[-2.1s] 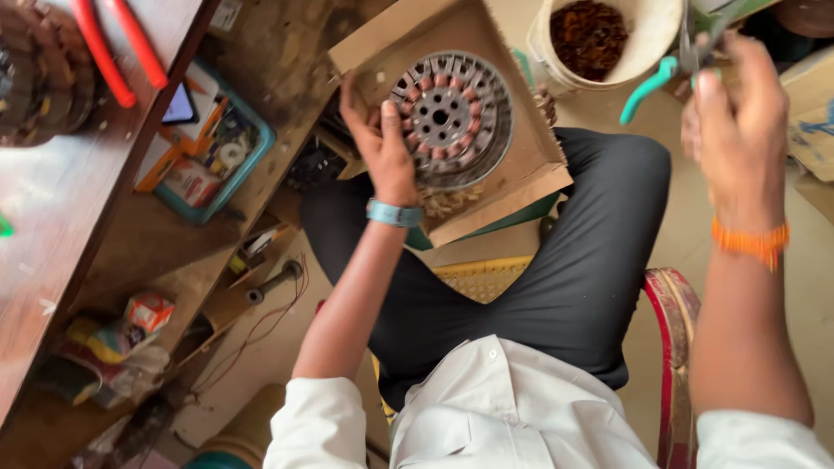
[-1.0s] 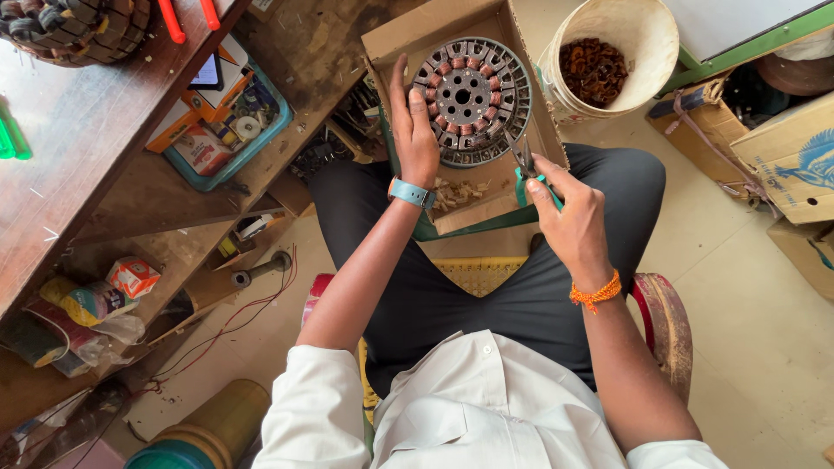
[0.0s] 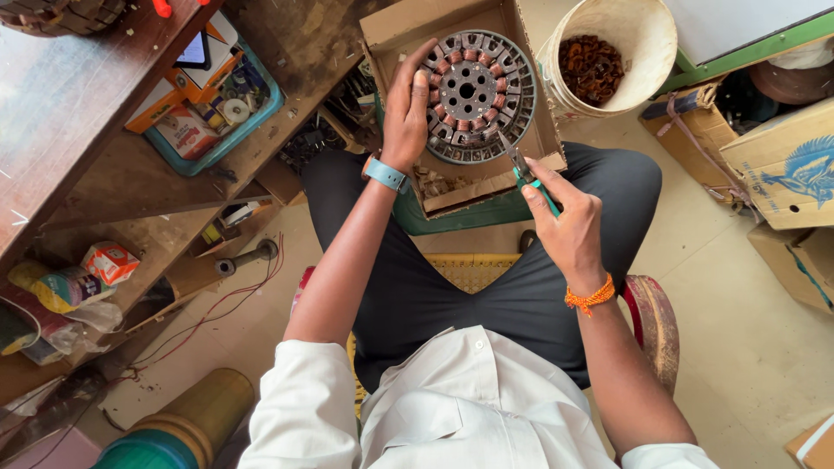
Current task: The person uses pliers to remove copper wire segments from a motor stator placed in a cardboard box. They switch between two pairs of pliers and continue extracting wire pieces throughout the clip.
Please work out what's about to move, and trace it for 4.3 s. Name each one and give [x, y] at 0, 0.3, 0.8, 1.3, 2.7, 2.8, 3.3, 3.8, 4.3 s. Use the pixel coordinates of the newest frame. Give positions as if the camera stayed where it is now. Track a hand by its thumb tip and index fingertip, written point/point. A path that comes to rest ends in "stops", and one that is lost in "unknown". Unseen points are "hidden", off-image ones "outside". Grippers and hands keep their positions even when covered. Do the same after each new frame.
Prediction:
green-handled needle-nose pliers: [524, 175] [508, 160] [507, 161] [523, 161] [507, 178] [505, 178] [663, 120] [657, 83] [526, 169]
round metal motor stator with inner copper coils: [469, 92] [461, 86] [465, 90] [481, 84] [476, 89] [474, 91] [468, 101] [456, 110] [454, 92]
left hand: [420, 73]/[431, 44] [419, 70]/[429, 43] [425, 73]/[434, 48] [443, 65]/[449, 34] [436, 72]/[442, 39] [435, 72]/[440, 40] [427, 85]/[440, 66] [401, 56]/[427, 53] [407, 77]/[396, 42]
right hand: [527, 187]/[532, 160] [509, 170]/[513, 147] [503, 164]/[506, 139] [513, 170]/[524, 138] [508, 185]/[478, 174] [509, 175]/[478, 180] [632, 127]/[620, 127] [671, 65]/[671, 61] [535, 186]/[541, 158]

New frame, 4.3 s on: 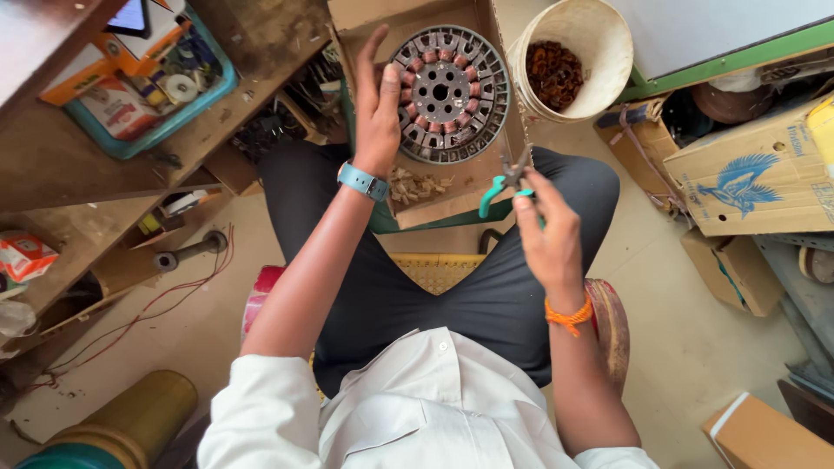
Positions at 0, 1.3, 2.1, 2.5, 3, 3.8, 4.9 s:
green-handled needle-nose pliers: [511, 180] [490, 174] [486, 193] [477, 182] [477, 194] [591, 168] outside
round metal motor stator with inner copper coils: [442, 92] [455, 90] [449, 91] [443, 92] [449, 92] [453, 105] [485, 93]
left hand: [392, 71]/[381, 31] [415, 68]/[425, 32] [409, 71]/[416, 30] [403, 70]/[411, 33] [410, 70]/[416, 31] [415, 83]/[425, 44] [404, 57]/[433, 53]
right hand: [519, 198]/[525, 169] [488, 190]/[495, 170] [507, 174]/[472, 197] [469, 187]/[476, 180] [492, 191]/[466, 185] [580, 179]/[570, 170] outside

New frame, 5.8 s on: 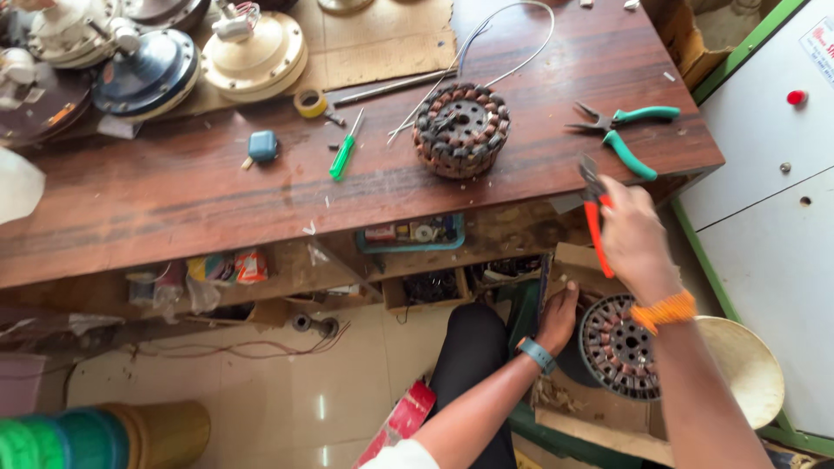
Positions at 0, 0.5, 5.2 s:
red-handled cutting pliers: [599, 208] hidden outside
round metal motor stator with inner copper coils: [629, 344] [610, 318] [620, 349]
left hand: [576, 274]/[583, 294] [561, 261]/[575, 276] unknown
right hand: [610, 207]/[608, 176] outside/[832, 456] outside

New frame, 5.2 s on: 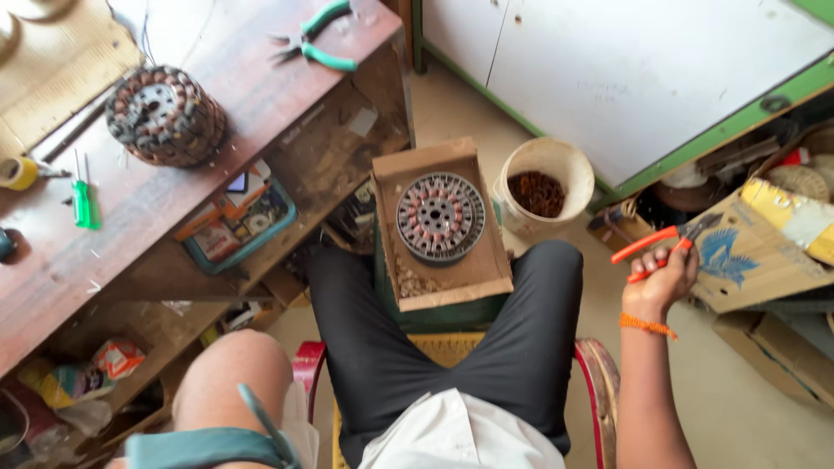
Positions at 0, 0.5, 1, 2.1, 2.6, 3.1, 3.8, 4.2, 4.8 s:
red-handled cutting pliers: [672, 240] [693, 245] [508, 298] [507, 260] [501, 255] [493, 259] [498, 243] [504, 241] [493, 238]
right hand: [683, 246]/[681, 243] [704, 251]/[697, 253] [525, 297]/[514, 287] [528, 275]/[518, 255] [528, 272]/[514, 257] [521, 276]/[510, 262] [529, 255]/[512, 239] [520, 256]/[511, 239] [514, 249]/[497, 243]

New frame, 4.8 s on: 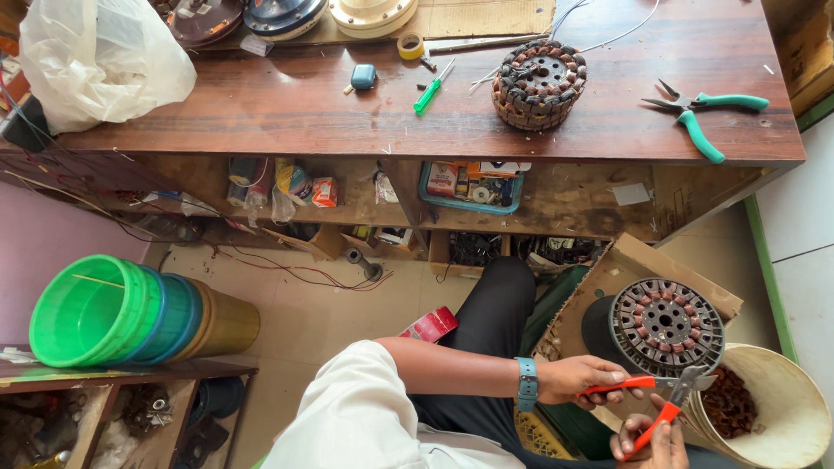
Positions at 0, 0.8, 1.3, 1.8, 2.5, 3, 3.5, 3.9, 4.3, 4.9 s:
red-handled cutting pliers: [665, 393] [650, 389] [649, 393] [638, 398] [633, 402] [651, 405] [622, 396] [618, 391] [621, 391] [603, 379]
round metal motor stator with inner copper coils: [666, 322] [666, 322] [666, 322] [666, 322] [666, 322] [654, 333] [643, 334] [645, 344] [660, 335] [660, 335]
left hand: [623, 376]/[638, 395] [611, 375]/[629, 390] [611, 377]/[629, 392] [599, 388]/[612, 402] [596, 370]/[602, 366] [664, 287]/[674, 300] [666, 300]/[675, 314] [678, 317]/[684, 325] [651, 284]/[653, 277] outside
right hand: [672, 422]/[658, 399] [655, 416]/[645, 394] [654, 420]/[644, 398] [649, 428]/[639, 408] [646, 435]/[647, 409] [674, 435]/[671, 407] [642, 422]/[645, 401] [640, 422]/[643, 402] [645, 430]/[637, 405] [583, 401]/[578, 388]

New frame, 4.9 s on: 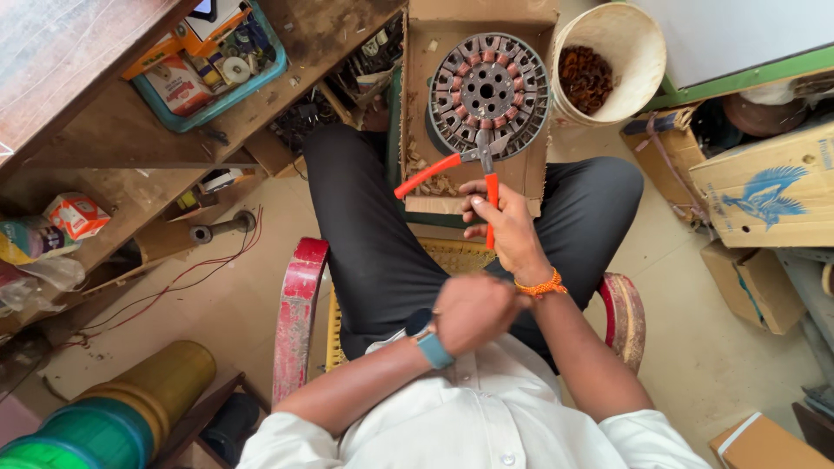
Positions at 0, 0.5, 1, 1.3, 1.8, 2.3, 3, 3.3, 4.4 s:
red-handled cutting pliers: [474, 165] [487, 168] [486, 174] [484, 183] [492, 171] [565, 154] [577, 145] [543, 140] [492, 163]
left hand: [529, 299]/[507, 298] [469, 244]/[452, 236] [483, 242]/[458, 257] [475, 209]/[477, 189] [450, 82]/[424, 39] [482, 154]/[493, 46] [528, 180]/[553, 202] [508, 179]/[505, 218] [517, 40]/[506, 29]
right hand: [471, 200]/[461, 190] [496, 191]/[484, 178] [488, 181]/[459, 198] [476, 206]/[463, 214] [487, 189]/[498, 193] [559, 159]/[527, 176] [596, 156]/[563, 146] [559, 149]/[548, 126] [522, 170]/[509, 170]

